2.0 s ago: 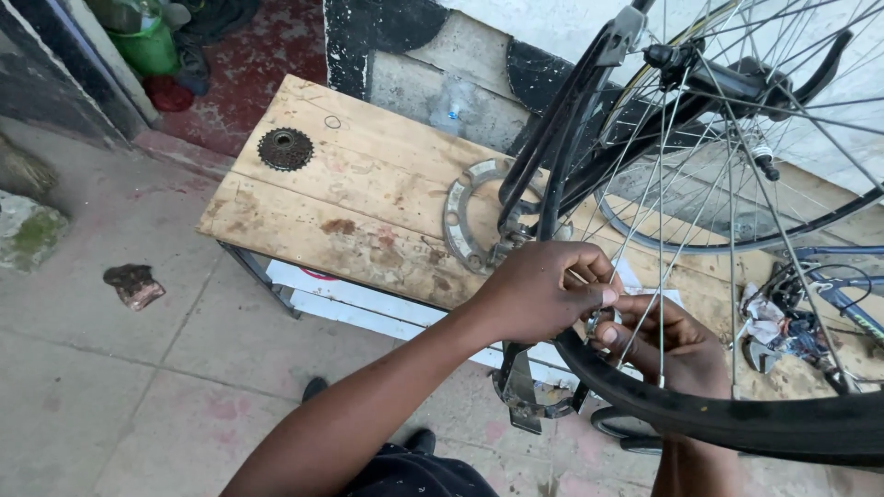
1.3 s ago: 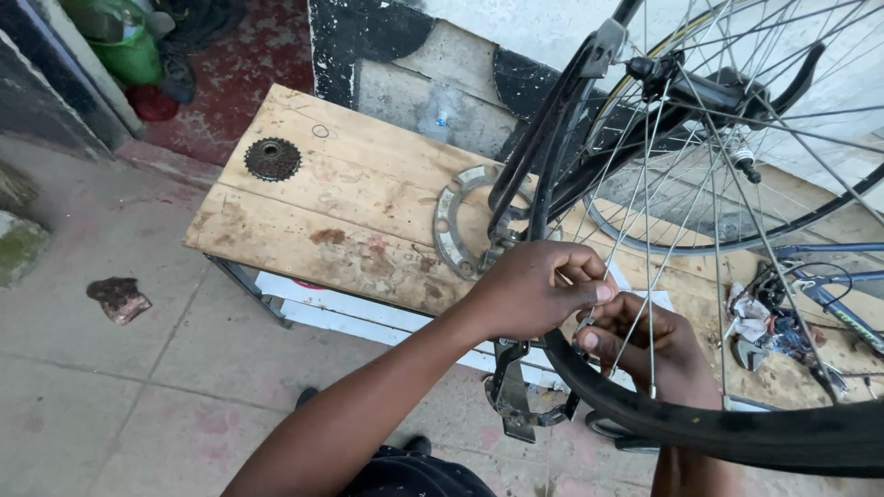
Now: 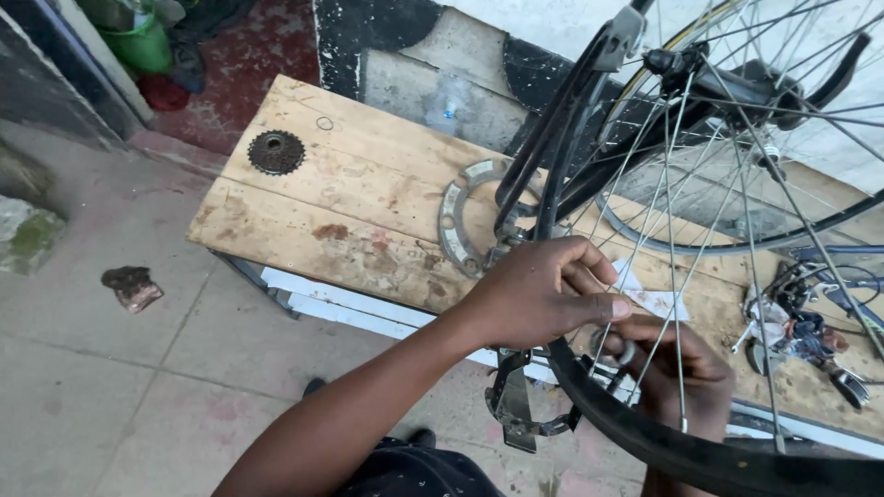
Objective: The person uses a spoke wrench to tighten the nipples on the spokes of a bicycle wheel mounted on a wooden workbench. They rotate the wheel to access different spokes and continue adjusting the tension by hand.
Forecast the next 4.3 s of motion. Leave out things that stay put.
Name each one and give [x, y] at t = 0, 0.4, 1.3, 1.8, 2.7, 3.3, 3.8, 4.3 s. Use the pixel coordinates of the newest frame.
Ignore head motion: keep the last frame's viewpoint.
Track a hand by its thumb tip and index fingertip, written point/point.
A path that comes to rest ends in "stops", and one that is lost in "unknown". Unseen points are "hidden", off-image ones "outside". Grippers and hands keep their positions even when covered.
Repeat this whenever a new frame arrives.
round silver spoke wrench: [612, 351] [600, 345] [597, 351] [598, 355] [607, 349] [598, 355] [596, 357] [601, 366]
left hand: [628, 307]/[610, 286] [635, 311]/[617, 285] [641, 314]/[619, 288] [641, 314]/[618, 291] [640, 313]/[618, 292] [641, 314]/[619, 290] [640, 313]/[617, 290] [640, 313]/[576, 363]
right hand: [616, 344]/[627, 328] [603, 352]/[597, 334] [613, 337]/[603, 329] [614, 335]/[607, 339] [611, 340]/[609, 326] [610, 348]/[609, 323] [610, 343]/[606, 346] [606, 360]/[621, 344]

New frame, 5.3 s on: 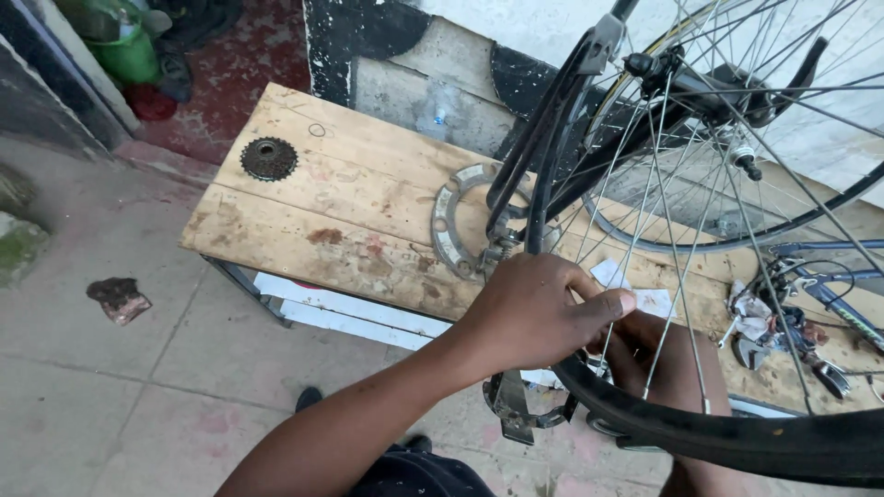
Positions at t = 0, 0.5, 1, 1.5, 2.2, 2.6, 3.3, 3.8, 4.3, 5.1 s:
round silver spoke wrench: [597, 363] hidden hidden hidden [664, 355] [651, 378] [632, 410] [632, 426] [599, 492] outside
bicycle wheel with yellow-striped tire: [702, 91] [702, 89] [705, 90] [708, 91] [699, 90] [694, 90] [804, 127] [788, 136] [784, 137] [745, 131]
left hand: [633, 296]/[604, 334] [630, 296]/[600, 262] [621, 303]/[593, 260] [624, 300]/[581, 230] [586, 277]/[567, 202] [582, 246]/[566, 181] [673, 311]/[663, 303] [459, 344]/[466, 363] [467, 408]/[464, 414] [474, 395]/[484, 399]
right hand: [613, 339]/[600, 351] [606, 363]/[595, 364] [590, 342]/[572, 313] [591, 310]/[610, 336] [668, 344]/[676, 360] [640, 403]/[640, 414] [641, 399]/[639, 423] [633, 421]/[622, 406] [603, 487]/[591, 469] [601, 489]/outside

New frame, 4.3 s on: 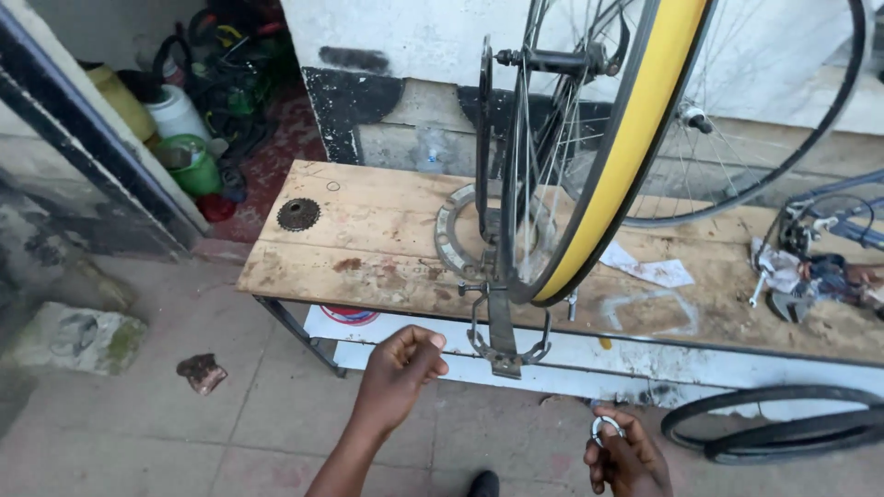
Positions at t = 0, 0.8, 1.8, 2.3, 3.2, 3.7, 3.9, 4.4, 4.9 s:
round silver spoke wrench: [606, 432] [604, 459] [577, 405] [588, 412] [595, 412] hidden hidden hidden hidden
bicycle wheel with yellow-striped tire: [564, 64] [546, 67] [552, 75] stops
left hand: [441, 341]/[443, 350] [436, 320]/[460, 338] [454, 274]/[469, 299] [455, 283]/[462, 299] [420, 296]/[422, 284] [424, 296]/[427, 293] [426, 304]/[429, 297] [391, 284]/[398, 281] [422, 277]/[430, 275]
right hand: [607, 424]/[597, 414] [604, 426]/[598, 439] [577, 362]/[570, 385] [589, 373]/[583, 398] [594, 381]/[587, 394] [587, 338]/[574, 336] [578, 314]/[571, 306] [575, 327]/[587, 333] [572, 293]/[557, 280]

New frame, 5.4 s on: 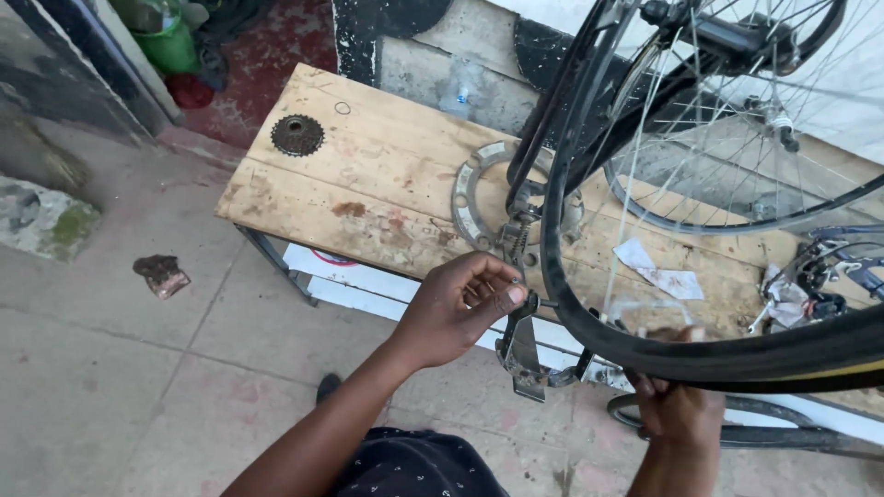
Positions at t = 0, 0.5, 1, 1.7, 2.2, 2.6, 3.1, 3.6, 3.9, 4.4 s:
round silver spoke wrench: hidden hidden hidden hidden hidden hidden hidden hidden [643, 382] [700, 430]
left hand: [520, 293]/[519, 287] [520, 294]/[519, 287] [519, 298]/[514, 295] [491, 274]/[500, 291] [497, 278]/[492, 301] [505, 292]/[506, 279] [509, 302]/[506, 280] [509, 299]/[508, 280] [508, 299]/[506, 282] [488, 271]/[492, 271]
right hand: [694, 330]/[670, 381] [678, 332]/[663, 339] [742, 406]/[731, 418] [779, 385]/[778, 387] [758, 380]/[761, 382] [727, 379]/[731, 403] [679, 372]/[695, 376] [674, 372]/[690, 368] [582, 357]/[618, 383] [669, 382]/[691, 363]

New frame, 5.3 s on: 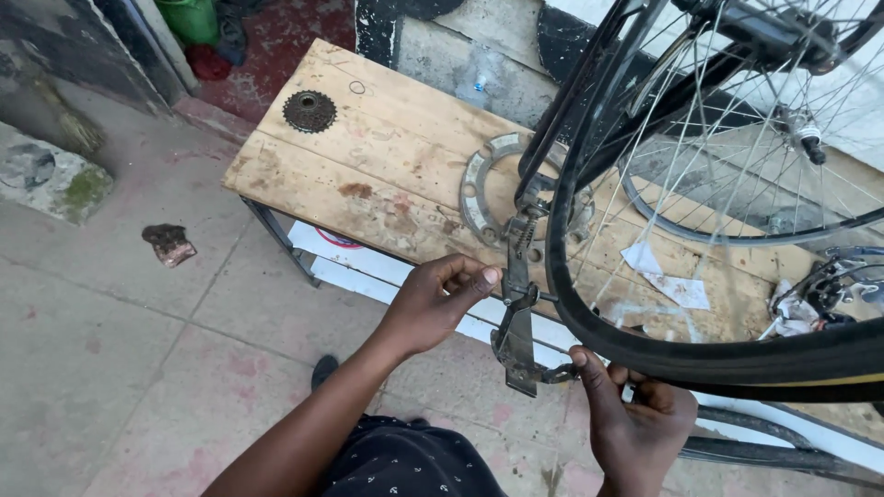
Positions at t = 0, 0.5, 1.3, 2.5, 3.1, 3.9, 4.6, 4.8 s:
round silver spoke wrench: [627, 393] [654, 411] [629, 391] [648, 402] hidden hidden hidden [668, 345]
left hand: [494, 276]/[495, 289] [486, 273]/[486, 284] [493, 275]/[490, 289] [482, 269]/[478, 283] [464, 262]/[468, 270] [497, 248]/[490, 249] [620, 220]/[620, 208] [629, 229]/[626, 231]
right hand: [578, 356]/[606, 402] [611, 359]/[632, 366] [586, 346]/[611, 397] [601, 351]/[613, 407] [684, 360]/[692, 401] [578, 340]/[590, 340] [660, 359]/[643, 344] [658, 353]/[650, 336]

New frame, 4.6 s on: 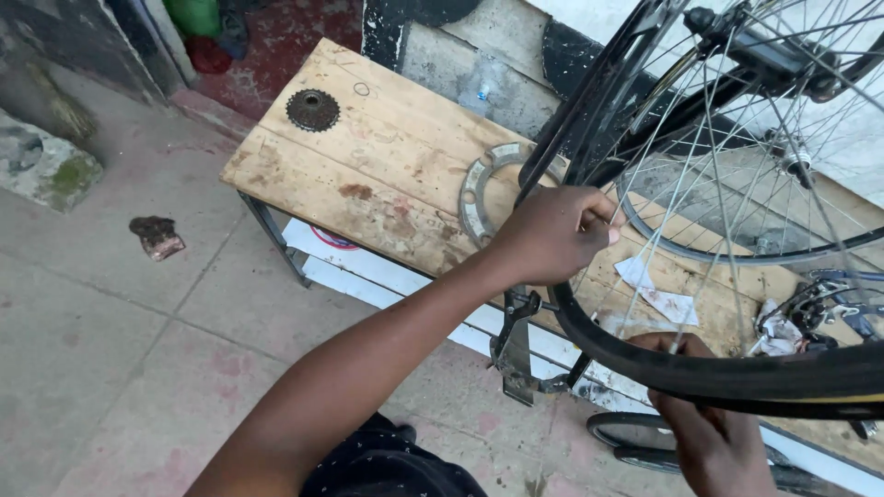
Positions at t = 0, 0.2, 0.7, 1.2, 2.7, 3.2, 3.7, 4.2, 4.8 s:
round silver spoke wrench: hidden [660, 359] [627, 342] [609, 315] [645, 324] [642, 313] [601, 309] stops
bicycle wheel with yellow-striped tire: [760, 55] [759, 51] [752, 49] stops
left hand: [617, 233]/[617, 222] [627, 243]/[623, 244] [634, 251]/[627, 255] [644, 248]/[635, 255] [638, 247]/[634, 250] [637, 248]/[633, 250] [636, 245]/[632, 250] [643, 245]/[635, 252] [636, 249]/[630, 252]
right hand: [652, 373]/[635, 358] [649, 367]/[641, 349] [634, 304]/[627, 311] [623, 315]/[616, 291] [669, 331]/[661, 302] [630, 327]/[657, 295] [629, 342]/[603, 311] [612, 313]/[637, 292] [585, 309]/[595, 296]

